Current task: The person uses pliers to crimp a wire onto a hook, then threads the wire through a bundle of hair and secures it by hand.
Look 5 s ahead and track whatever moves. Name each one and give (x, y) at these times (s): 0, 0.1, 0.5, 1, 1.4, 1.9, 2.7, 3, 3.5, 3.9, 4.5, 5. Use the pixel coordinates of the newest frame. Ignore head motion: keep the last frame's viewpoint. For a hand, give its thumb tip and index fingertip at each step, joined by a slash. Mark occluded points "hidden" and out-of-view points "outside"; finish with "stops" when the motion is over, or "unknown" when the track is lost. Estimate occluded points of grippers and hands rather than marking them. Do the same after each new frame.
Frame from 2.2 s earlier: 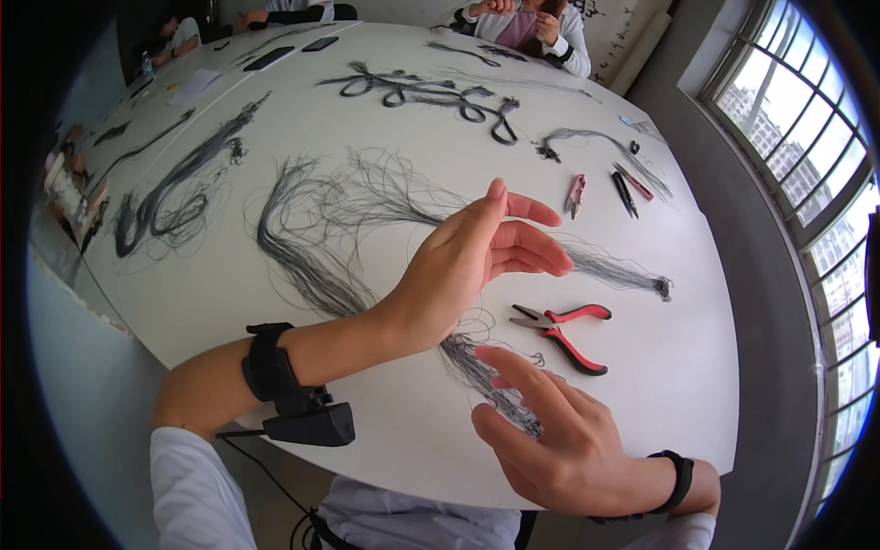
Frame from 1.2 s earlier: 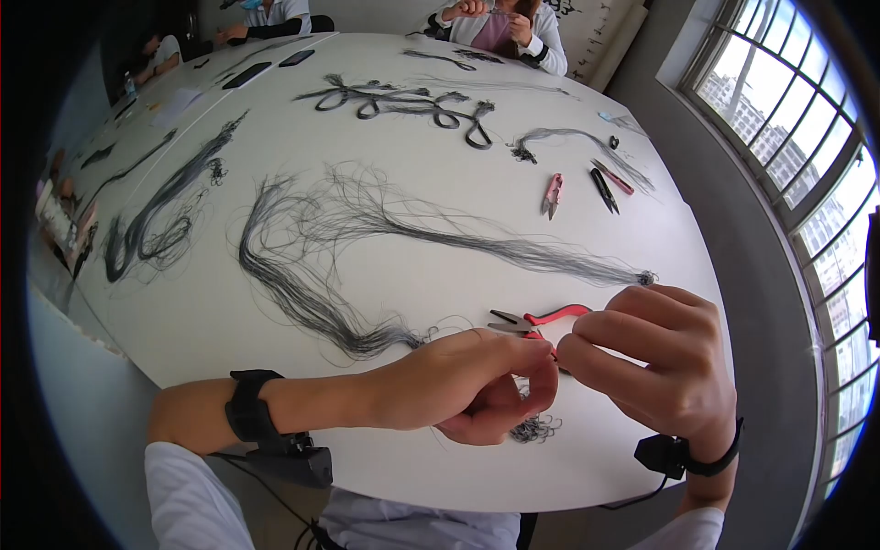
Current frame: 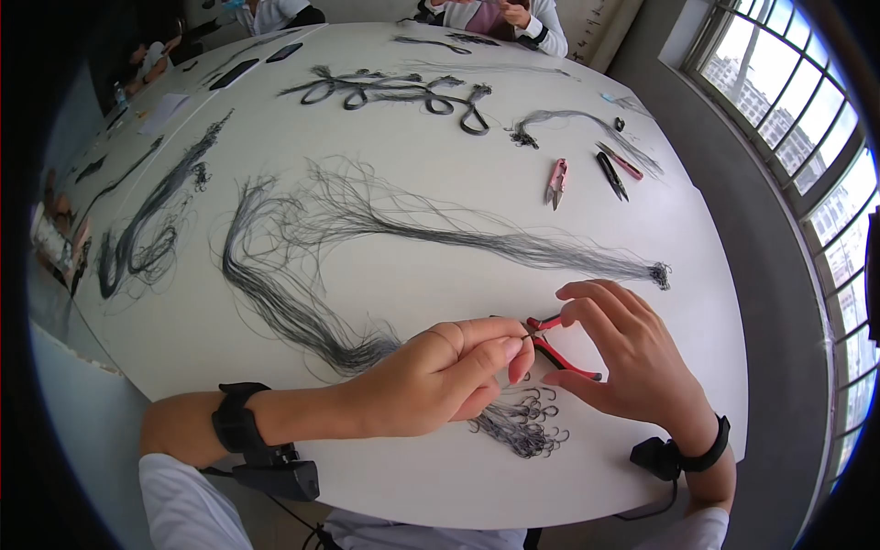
red and black pliers: (549, 340) (549, 340) (580, 296) (571, 320) (574, 333) (572, 332) (571, 322) (565, 331) (561, 332) (567, 334) (573, 325) (575, 320)
fishing hook with thin line: (531, 333) (525, 315) (508, 291) (518, 305) (519, 312) (519, 315) (519, 310) (514, 317) (513, 317) (520, 316) (524, 308) (530, 296)
left hand: (519, 335)/(512, 382) (512, 322)/(511, 364) (493, 302)/(494, 344) (503, 313)/(501, 350) (501, 320)/(516, 350) (509, 322)/(506, 365) (508, 314)/(501, 360) (509, 314)/(505, 359) (509, 322)/(502, 369) (511, 325)/(502, 368) (506, 330)/(505, 379) (493, 309)/(482, 354)
right hand: (559, 364)/(575, 318) (552, 369)/(565, 326) (573, 332)/(584, 318) (561, 352)/(588, 331) (562, 362)/(587, 348) (563, 358)/(588, 346) (559, 358)/(577, 343) (554, 361)/(579, 351) (551, 359)/(568, 327) (560, 358)/(562, 341) (565, 342)/(577, 327) (573, 330)/(576, 330)

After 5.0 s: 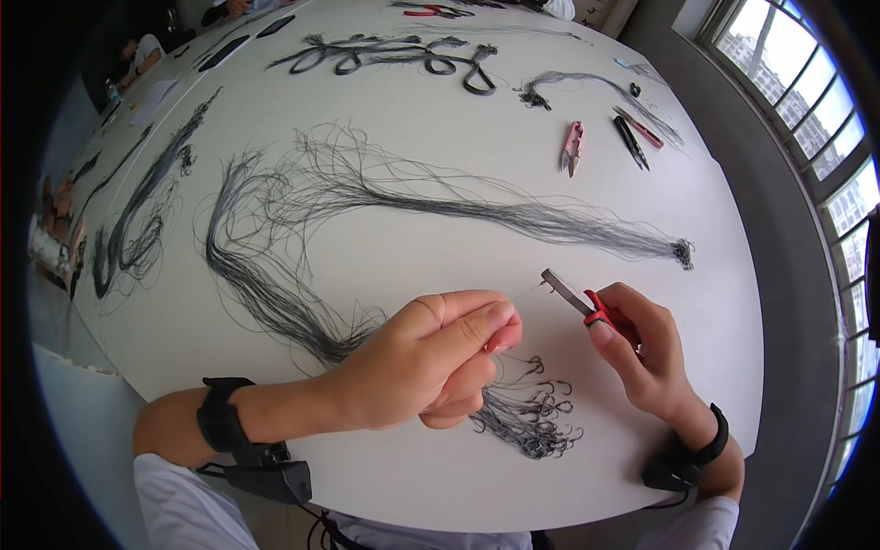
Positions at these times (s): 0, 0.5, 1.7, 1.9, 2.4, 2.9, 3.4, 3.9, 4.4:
red and black pliers: (600, 313) (607, 321) (609, 322) (609, 324) (641, 359) (530, 411) (500, 418) (483, 470) (471, 504)
fishing hook with thin line: (546, 282) (552, 288) (498, 266) (480, 269) (435, 277) (395, 284) (408, 280) (422, 276) (437, 272)
left hand: (501, 299)/(487, 355) (527, 335)/(530, 406) (467, 236)/(466, 368) (476, 251)/(447, 376) (462, 230)/(511, 333) (453, 223)/(543, 286) (447, 227)/(538, 290) (490, 249)/(543, 307) (499, 262)/(515, 339)
right hand: (595, 322)/(597, 320) (594, 335)/(603, 317) (598, 342)/(605, 326) (601, 338)/(607, 323) (600, 409)/(580, 350) (515, 421)/(508, 386) (493, 427)/(472, 392) (491, 471)/(463, 452) (496, 503)/(453, 487)

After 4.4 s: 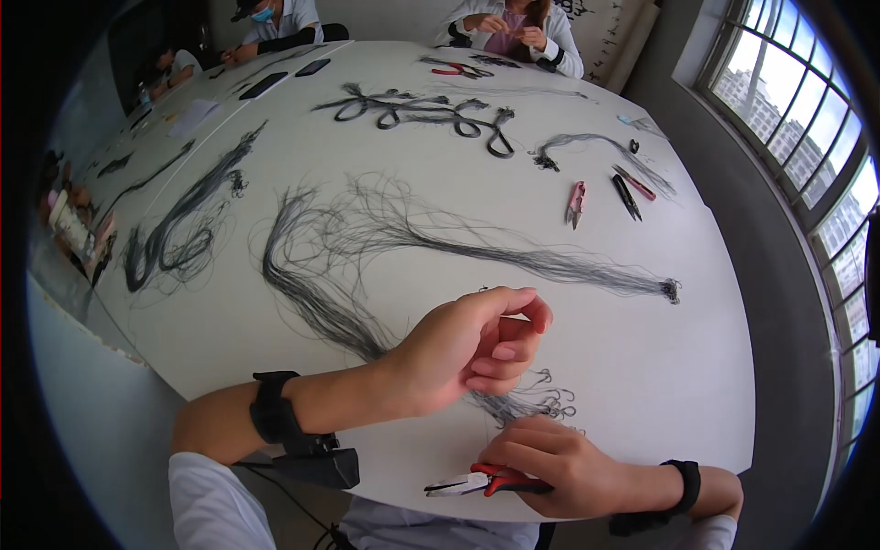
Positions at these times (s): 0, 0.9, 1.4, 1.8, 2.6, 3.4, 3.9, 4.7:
red and black pliers: (495, 480) (603, 405) (598, 398) (596, 383) (607, 357) (620, 374) (622, 381) (597, 391)
fishing hook with thin line: (484, 289) hidden hidden hidden (557, 334) (569, 361) (574, 364) (539, 391)
left hand: (523, 284)/(534, 332) (566, 448)/(526, 479) (552, 408)/(565, 419) (545, 398)/(560, 399) (539, 343)/(556, 359) (549, 363)/(562, 392) (557, 372)/(569, 406) (571, 421)/(542, 474)
right hand: (514, 483)/(483, 460) (575, 421)/(565, 385) (592, 414)/(580, 373) (588, 403)/(578, 362) (578, 379)/(610, 334) (593, 387)/(622, 349) (589, 392)/(618, 363) (579, 414)/(593, 379)

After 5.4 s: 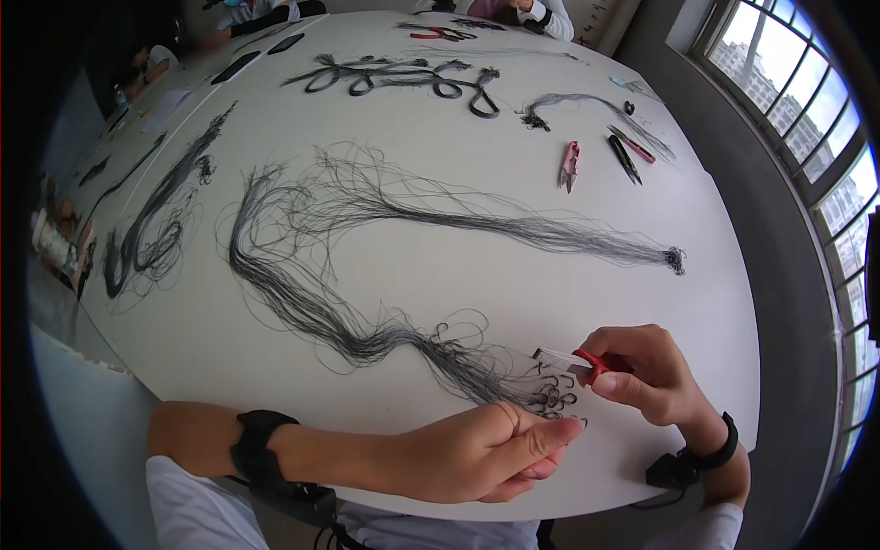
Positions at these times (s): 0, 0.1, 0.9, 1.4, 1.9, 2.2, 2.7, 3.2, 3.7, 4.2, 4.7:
red and black pliers: (591, 367) (603, 375) (615, 381) (578, 317) (561, 324) stops
fishing hook with thin line: (539, 362) (551, 361) (571, 374) (561, 391) (552, 407) (546, 416) (570, 382) (564, 374) (564, 378) (568, 382) (560, 381)
left hand: (570, 418)/(525, 475) (572, 418)/(526, 477) (585, 423)/(509, 475) (585, 408)/(519, 452) (564, 479)/(506, 491) (573, 475)/(511, 489) (563, 392)/(549, 390) (531, 374)/(547, 367) (539, 379)/(550, 378) (541, 384)/(558, 371) (532, 377)/(553, 371)
right hand: (589, 386)/(581, 375) (597, 384)/(582, 385) (634, 384)/(597, 394) (577, 330)/(584, 306) (582, 347)/(576, 305) (563, 418)/(557, 406) (591, 390)/(578, 388) (583, 381)/(573, 383) (587, 380)/(576, 391) (591, 372)/(576, 392) (568, 393)/(568, 390)

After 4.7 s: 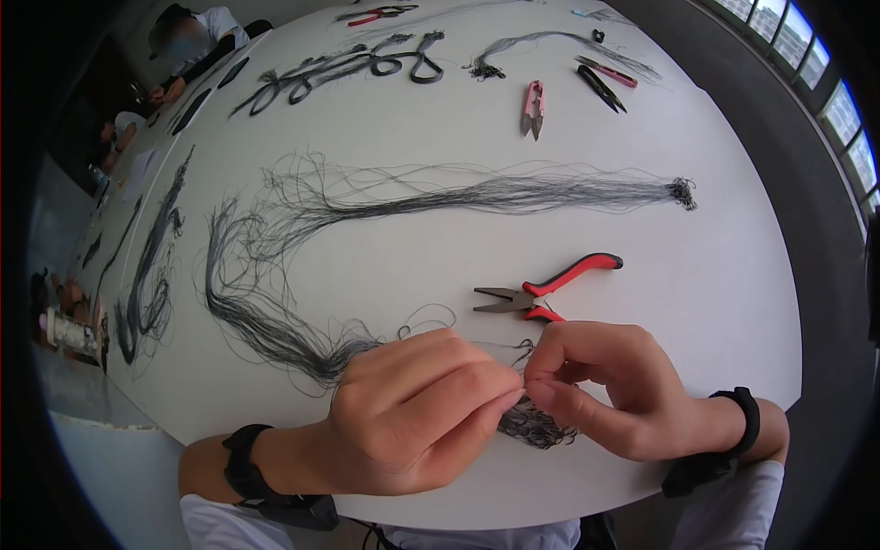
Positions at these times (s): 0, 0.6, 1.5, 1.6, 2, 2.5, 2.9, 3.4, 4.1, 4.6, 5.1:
fishing hook with thin line: (525, 390) (529, 379) (526, 389) (524, 387) (521, 381) (528, 375) (527, 381) (524, 381) (539, 359) (565, 319) (671, 195)
left hand: (491, 389)/(507, 384) (490, 378)/(504, 375) (490, 384)/(510, 378) (488, 384)/(508, 378) (488, 382)/(500, 379) (490, 380)/(503, 369) (483, 379)/(505, 373) (483, 377)/(505, 371) (471, 365)/(476, 361) (418, 276)/(442, 289) (203, 165)/(245, 161)
right hand: (541, 403)/(541, 399) (554, 369)/(546, 396) (543, 395)/(542, 421) (537, 397)/(537, 414) (546, 389)/(540, 386) (550, 381)/(542, 399) (544, 388)/(536, 402) (537, 387)/(535, 394) (561, 351)/(556, 386) (584, 309)/(584, 339) (674, 195)/(677, 210)

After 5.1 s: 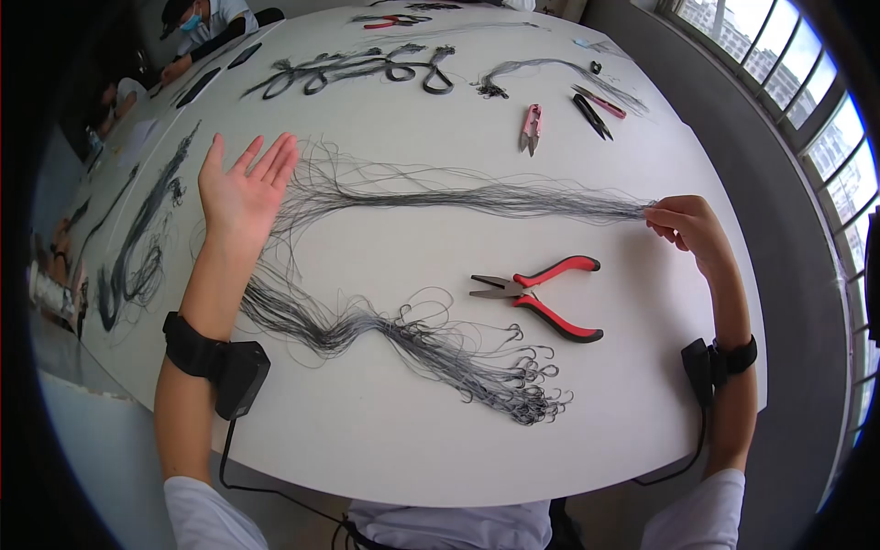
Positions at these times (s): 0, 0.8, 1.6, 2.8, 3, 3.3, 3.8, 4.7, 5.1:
fishing hook with thin line: hidden hidden (504, 300) (525, 311) (533, 308) (519, 311) (511, 318) hidden hidden
left hand: (229, 132)/(266, 138) (436, 239)/(441, 253) (475, 300)/(481, 304) (488, 339)/(504, 318) (500, 348)/(516, 326) (500, 336)/(508, 326) (503, 349)/(512, 346) (377, 101)/(496, 94) (350, 113)/(429, 96)
right hand: (649, 213)/(650, 227) (665, 205)/(674, 220) (525, 331)/(526, 323) (557, 314)/(555, 307) (558, 312)/(549, 299) (548, 309)/(535, 293) (587, 350)/(576, 357) (498, 383)/(490, 386) (498, 410)/(487, 410)

